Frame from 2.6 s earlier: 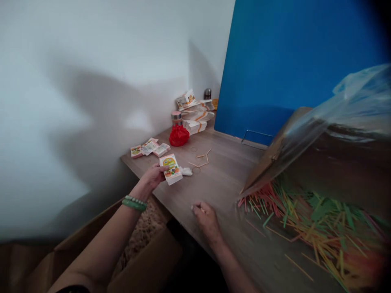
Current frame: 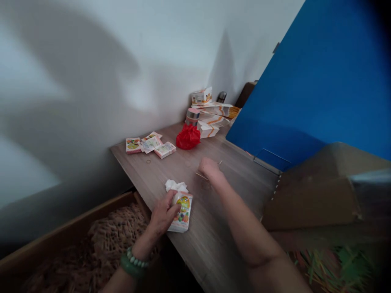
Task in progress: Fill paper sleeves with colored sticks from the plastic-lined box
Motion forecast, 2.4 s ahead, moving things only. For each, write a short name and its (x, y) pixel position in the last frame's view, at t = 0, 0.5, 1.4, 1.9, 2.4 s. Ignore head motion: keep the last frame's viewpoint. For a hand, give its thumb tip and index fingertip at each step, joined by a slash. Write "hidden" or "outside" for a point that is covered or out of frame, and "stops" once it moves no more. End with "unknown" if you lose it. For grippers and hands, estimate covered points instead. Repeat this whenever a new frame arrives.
stack of printed paper sleeves: (181, 212) (180, 212) (186, 215) (225, 249) (239, 247)
left hand: (179, 206)/(181, 199) (177, 206)/(179, 199) (189, 213)/(183, 200) (231, 248)/(217, 230) (247, 254)/(236, 240)

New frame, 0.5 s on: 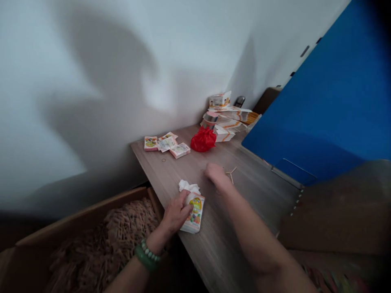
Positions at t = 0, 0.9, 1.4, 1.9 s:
stack of printed paper sleeves: (193, 212) (200, 217) (239, 258) (253, 259)
left hand: (190, 206)/(192, 200) (203, 215)/(198, 202) (247, 258)/(231, 237) (263, 268)/(251, 252)

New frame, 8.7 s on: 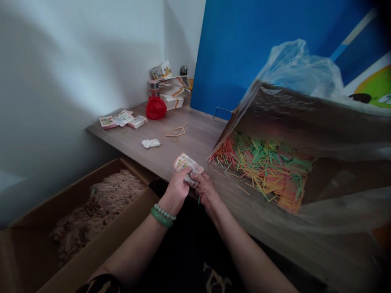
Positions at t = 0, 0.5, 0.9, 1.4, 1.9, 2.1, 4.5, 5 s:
small bunch of colored sticks: (199, 199) hidden hidden hidden (234, 191) (237, 192) hidden hidden
left hand: (191, 166)/(190, 163) (186, 168)/(183, 162) (181, 164)/(178, 159) (179, 157)/(179, 162) (181, 153)/(185, 156) (204, 171)/(205, 176) unknown

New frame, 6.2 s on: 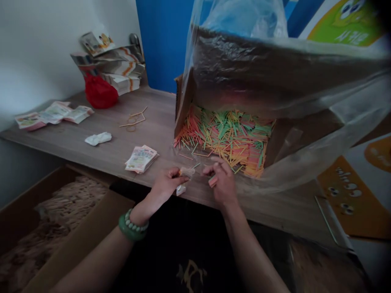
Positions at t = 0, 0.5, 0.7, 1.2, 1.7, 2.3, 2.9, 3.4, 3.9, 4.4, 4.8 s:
single printed paper sleeve: (185, 179) (197, 188) (199, 188) (197, 192) (197, 195) (192, 190) (193, 194) (194, 192) (204, 162) (206, 161) (188, 167)
small bunch of colored sticks: (213, 181) (206, 175) (209, 177) (210, 176) (208, 177) (205, 180) (202, 182) (199, 183) (208, 158) (172, 157) (145, 156)
left hand: (189, 179)/(184, 182) (203, 187)/(196, 187) (205, 188)/(196, 190) (202, 191)/(194, 193) (200, 192)/(194, 197) (196, 189)/(188, 195) (199, 191)/(193, 199) (202, 188)/(196, 196) (210, 159)/(210, 162) (207, 157)/(208, 156) (194, 162)/(193, 167)
right hand: (212, 164)/(209, 160) (212, 155)/(204, 154) (216, 157)/(207, 157) (219, 155)/(211, 157) (217, 156)/(210, 160) (210, 168)/(206, 167) (210, 161)/(203, 161) (207, 166)/(199, 167) (221, 148)/(212, 145) (208, 161)/(207, 162) (185, 175)/(184, 170)

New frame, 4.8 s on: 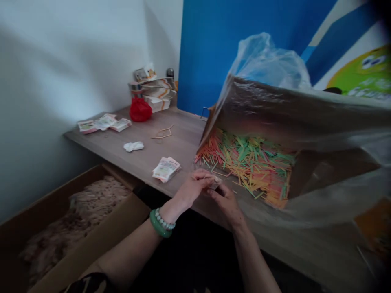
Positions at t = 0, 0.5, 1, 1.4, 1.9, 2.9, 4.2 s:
stack of printed paper sleeves: (166, 169) (170, 165) (184, 185) (191, 182) stops
single printed paper sleeve: (213, 183) (145, 160) (169, 163) stops
single printed paper sleeve: hidden hidden hidden hidden hidden (208, 212) (205, 223)
small bunch of colored sticks: (171, 167) (145, 162) hidden hidden hidden hidden hidden
left hand: (218, 180)/(216, 184) (147, 150)/(146, 152) (170, 155)/(170, 150) (191, 179)/(185, 179) (189, 173)/(183, 176) (203, 209)/(209, 215) (202, 218)/(201, 225)
right hand: (206, 190)/(205, 186) (149, 170)/(154, 167) (179, 186)/(180, 180) (230, 206)/(228, 203) (219, 191)/(213, 190) (218, 202)/(216, 197) (212, 203)/(209, 200)

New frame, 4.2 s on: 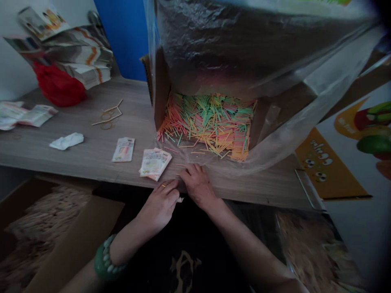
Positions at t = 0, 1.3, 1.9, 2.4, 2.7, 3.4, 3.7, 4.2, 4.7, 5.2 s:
single printed paper sleeve: (179, 199) (171, 189) (207, 178) (207, 178) (207, 178) (207, 178) (207, 178) (191, 173) (184, 175) (179, 176)
small bunch of colored sticks: hidden hidden hidden hidden hidden (215, 152) (222, 147) (233, 140) (209, 151) (208, 149)
left hand: (174, 196)/(176, 202) (175, 186)/(178, 189) (205, 177)/(211, 175) (205, 176)/(209, 176) (206, 176)/(210, 174) (205, 176)/(211, 174) (206, 176)/(211, 173) (197, 167)/(195, 169) (188, 169)/(189, 166) (184, 169)/(186, 168)
right hand: (183, 177)/(180, 176) (222, 156)/(218, 157) (206, 150)/(208, 148) (207, 148)/(206, 147) (208, 148)/(206, 146) (218, 156)/(216, 154) unknown

